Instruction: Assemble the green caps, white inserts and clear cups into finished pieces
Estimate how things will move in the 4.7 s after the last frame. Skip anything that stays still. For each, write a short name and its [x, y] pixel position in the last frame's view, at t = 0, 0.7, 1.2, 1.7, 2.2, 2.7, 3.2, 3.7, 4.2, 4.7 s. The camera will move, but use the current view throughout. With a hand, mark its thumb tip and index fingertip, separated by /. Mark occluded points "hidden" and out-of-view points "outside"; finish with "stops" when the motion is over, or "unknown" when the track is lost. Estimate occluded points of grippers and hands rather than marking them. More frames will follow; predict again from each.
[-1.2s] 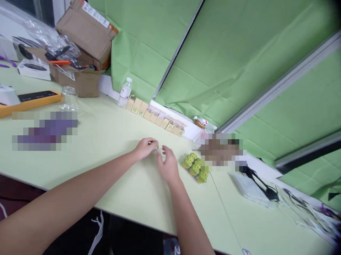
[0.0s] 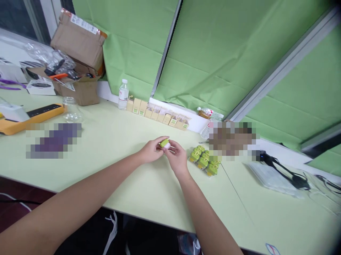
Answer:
green cap: [164, 142] [165, 142] [165, 142] [158, 136] [157, 136] [164, 143] [166, 145] [164, 146] [165, 147] [167, 149]
white insert: [167, 146] [169, 145] [168, 145] [170, 146] [161, 154] stops
left hand: [165, 152]/[170, 138] [166, 151]/[170, 138] [164, 150]/[172, 139] [161, 144]/[162, 133] [154, 136]/[159, 136] [162, 143]/[165, 143] [167, 147]/[166, 147] [168, 148]/[167, 149] [163, 147]/[163, 148] [154, 137]/[154, 140]
right hand: [164, 148]/[168, 140] [167, 144]/[166, 144] [166, 145]/[164, 143] [168, 147]/[167, 145] [163, 151]/[165, 142] [168, 145]/[167, 144] [170, 144]/[169, 144] [170, 145]/[168, 145] [164, 151]/[166, 139] [162, 151]/[167, 145]

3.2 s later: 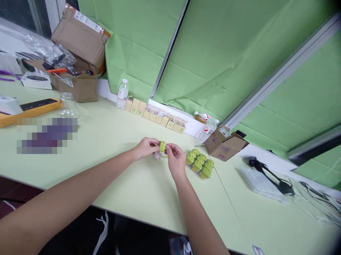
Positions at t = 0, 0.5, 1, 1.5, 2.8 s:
green cap: [163, 147] [161, 148] [161, 148] [164, 150] [150, 159]
left hand: [163, 148]/[163, 149] [165, 150]/[163, 150] [160, 148]/[159, 150] [151, 138]/[151, 141] [149, 145]/[147, 144]
right hand: [167, 146]/[166, 145] [167, 147]/[165, 146] [161, 153]/[163, 141] [159, 153]/[164, 147] [181, 147]/[189, 156]

